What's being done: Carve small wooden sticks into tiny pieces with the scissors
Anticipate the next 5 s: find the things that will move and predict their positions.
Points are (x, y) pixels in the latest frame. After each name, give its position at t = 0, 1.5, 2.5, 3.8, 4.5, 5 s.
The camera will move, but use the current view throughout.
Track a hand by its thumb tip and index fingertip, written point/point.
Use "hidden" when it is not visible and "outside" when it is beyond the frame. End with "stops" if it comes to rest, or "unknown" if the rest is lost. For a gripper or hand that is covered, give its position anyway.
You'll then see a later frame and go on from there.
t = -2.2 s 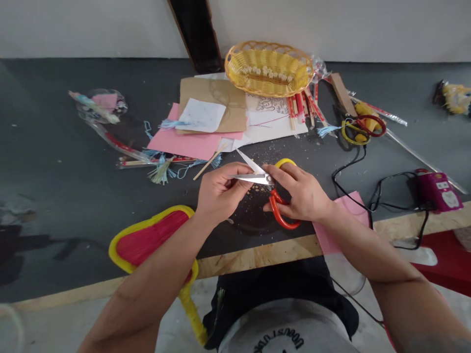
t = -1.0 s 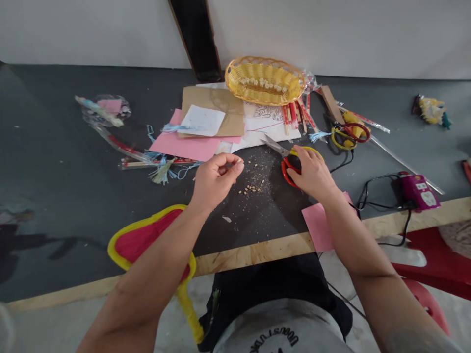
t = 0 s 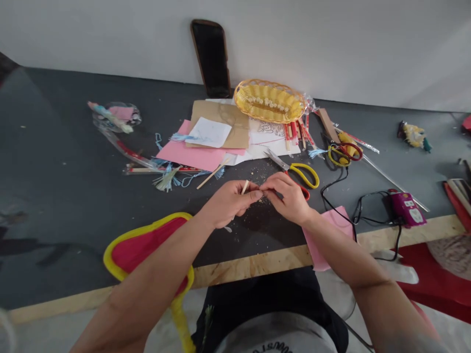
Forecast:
scissors with one red and one yellow handle: (290, 170) (290, 170) (290, 170) (290, 170) (289, 169) (289, 160)
short wooden stick: (245, 187) (244, 189) (245, 170) (260, 185) (253, 175) (246, 172)
left hand: (270, 192)/(258, 196) (268, 193)/(260, 202) (252, 171)/(254, 172) (265, 189)/(261, 188) (254, 178)/(253, 177) (250, 175)/(247, 172)
right hand: (266, 188)/(261, 192) (265, 194)/(262, 196) (272, 179)/(276, 186) (269, 188)/(264, 189) (293, 180)/(296, 168) (285, 176)/(292, 150)

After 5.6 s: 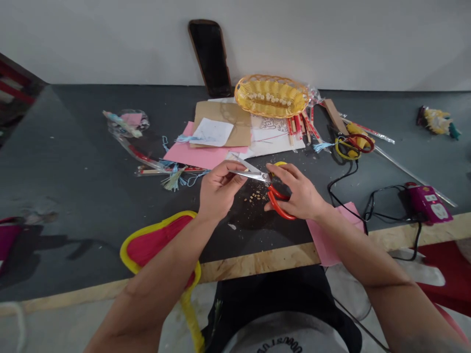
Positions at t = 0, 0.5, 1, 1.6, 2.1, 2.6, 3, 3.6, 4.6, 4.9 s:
scissors with one red and one yellow handle: (269, 180) (269, 180) (270, 180) (271, 181) (291, 165) stops
short wooden stick: (245, 173) (246, 173) (246, 173) (247, 174) (250, 170) (250, 171) (249, 170) (263, 182) (266, 187) (266, 187)
left hand: (250, 174)/(245, 171) (250, 175)/(247, 172) (249, 174)/(246, 171) (252, 176)/(247, 175) (252, 173)/(253, 167) (255, 177)/(253, 171) (254, 175)/(251, 170) (269, 186)/(264, 184) (270, 191)/(264, 192) (268, 190)/(264, 194)
right hand: (264, 205)/(264, 166) (264, 205)/(264, 167) (265, 203)/(265, 168) (266, 197)/(268, 168) (294, 174)/(294, 151) (293, 169)/(286, 161) (260, 189)/(254, 191) (267, 182)/(269, 186) (268, 186)/(267, 189) (267, 187)/(266, 190)

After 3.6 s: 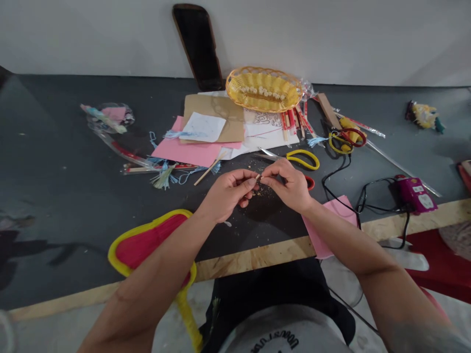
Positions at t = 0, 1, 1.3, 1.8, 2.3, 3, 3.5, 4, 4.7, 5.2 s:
scissors with one red and one yellow handle: (286, 159) (286, 159) (286, 159) (286, 159) (286, 161) (294, 151) (263, 177) stops
short wooden stick: (258, 177) (260, 183) (261, 183) (253, 176) (245, 167) (241, 162) (241, 169) stops
left hand: (264, 181)/(259, 180) (265, 186)/(259, 188) (263, 186)/(259, 189) (258, 177)/(255, 181) (250, 169)/(246, 172) (245, 164)/(242, 165) (244, 167)/(243, 167) (245, 168)/(244, 171) (245, 169)/(242, 168) (247, 175)/(242, 170)
right hand: (262, 177)/(263, 181) (262, 182)/(262, 185) (262, 183)/(261, 186) (262, 185)/(260, 188) (290, 168)/(292, 159) (284, 168)/(293, 134) (262, 197)/(256, 164) (258, 198)/(255, 164) (257, 196)/(256, 165) (256, 203)/(255, 167)

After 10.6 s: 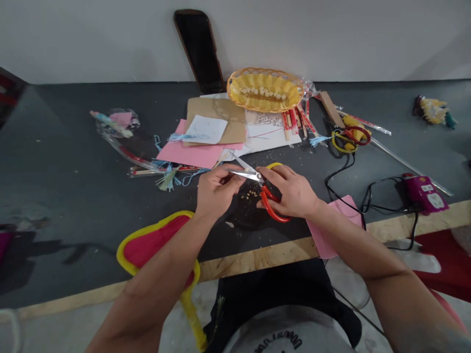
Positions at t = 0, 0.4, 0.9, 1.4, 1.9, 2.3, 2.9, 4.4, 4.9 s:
scissors with one red and one yellow handle: (263, 181) (264, 182) (264, 183) (268, 179) (289, 154) (289, 159) (289, 159) (293, 158) (291, 154)
short wooden stick: (245, 174) (245, 174) (245, 174) (245, 170) (237, 160) (231, 156) (236, 160) (254, 177) (249, 171)
left hand: (246, 174)/(245, 174) (247, 176)/(248, 177) (249, 175)/(247, 177) (247, 171)/(245, 175) (240, 163)/(238, 162) (234, 161)/(232, 157) (240, 164)/(239, 161) (257, 176)/(255, 181) (249, 169)/(249, 173)
right hand: (255, 204)/(256, 170) (256, 207)/(256, 170) (256, 204)/(256, 173) (258, 199)/(259, 169) (289, 168)/(292, 151) (279, 152)/(278, 150) (256, 147)/(253, 150) (292, 169)/(296, 164) (295, 168)/(297, 154)

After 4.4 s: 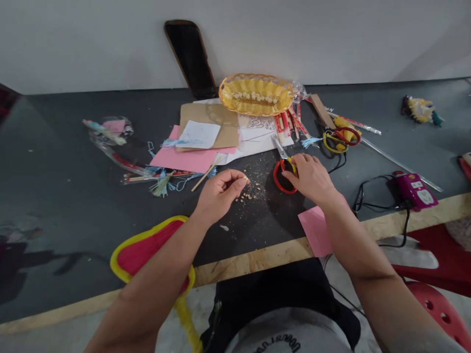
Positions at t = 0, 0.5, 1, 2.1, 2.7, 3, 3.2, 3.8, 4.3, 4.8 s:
scissors with one red and one yellow handle: (286, 160) (284, 156) (260, 181) (269, 175) (268, 173) (266, 179) (266, 180) (267, 179) (262, 183) (259, 186)
short wooden stick: (247, 179) (242, 174) (231, 174) (234, 172) (255, 186) (258, 189) (258, 190) (258, 191) (236, 175) (241, 178)
left hand: (249, 178)/(247, 184) (241, 172)/(241, 176) (237, 171)/(232, 177) (235, 172)/(235, 174) (259, 185)/(254, 189) (264, 190)/(258, 196) (264, 192)/(260, 196) (266, 195)/(260, 197) (244, 178)/(235, 178) (246, 183)/(241, 181)
right hand: (285, 170)/(289, 165) (288, 170)/(289, 155) (260, 203)/(255, 165) (260, 201)/(259, 162) (258, 192)/(260, 165) (259, 195)/(258, 171) (260, 195)/(257, 172) (259, 195)/(258, 172) (255, 202)/(253, 174) (252, 206)/(252, 175)

